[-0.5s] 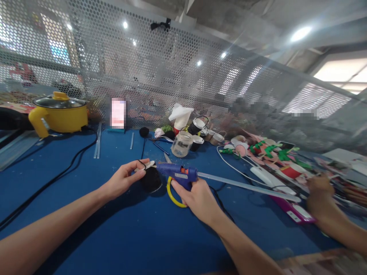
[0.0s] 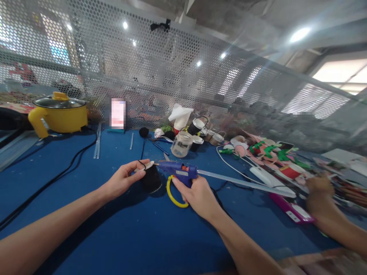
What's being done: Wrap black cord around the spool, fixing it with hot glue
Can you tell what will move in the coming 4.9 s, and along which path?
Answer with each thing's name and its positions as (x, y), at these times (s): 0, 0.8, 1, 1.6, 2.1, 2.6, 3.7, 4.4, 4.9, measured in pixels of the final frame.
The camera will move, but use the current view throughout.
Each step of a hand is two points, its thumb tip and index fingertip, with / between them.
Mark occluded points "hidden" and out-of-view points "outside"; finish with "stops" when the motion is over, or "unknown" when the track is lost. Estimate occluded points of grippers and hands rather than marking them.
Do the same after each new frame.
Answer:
blue hot glue gun: (182, 171) (185, 163) (186, 161) (180, 168) (185, 164) (191, 128) (190, 135) stops
thin black cord: (142, 163) (141, 164) (137, 162) (137, 164) (139, 163) (137, 162) (144, 159) (159, 161) (158, 159)
left hand: (147, 170)/(143, 175) (146, 170)/(140, 175) (141, 170)/(135, 174) (140, 170)/(136, 174) (141, 170)/(137, 174) (141, 169)/(134, 174) (145, 172)/(139, 176) stops
right hand: (174, 179)/(180, 194) (177, 170)/(177, 178) (178, 167)/(176, 175) (173, 177)/(175, 187) (176, 173)/(186, 186) (184, 130)/(186, 136) (144, 158)/(146, 162) (162, 163)/(160, 164) (160, 161)/(162, 164)

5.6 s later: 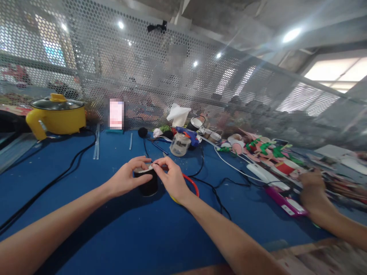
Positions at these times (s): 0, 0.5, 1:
thin black cord: (151, 163) (151, 166) (160, 161)
left hand: (152, 175)/(148, 174) (150, 175)/(148, 179) (153, 177)/(149, 182)
right hand: (155, 164)/(157, 168) (153, 168)/(155, 172) (161, 158)/(163, 162)

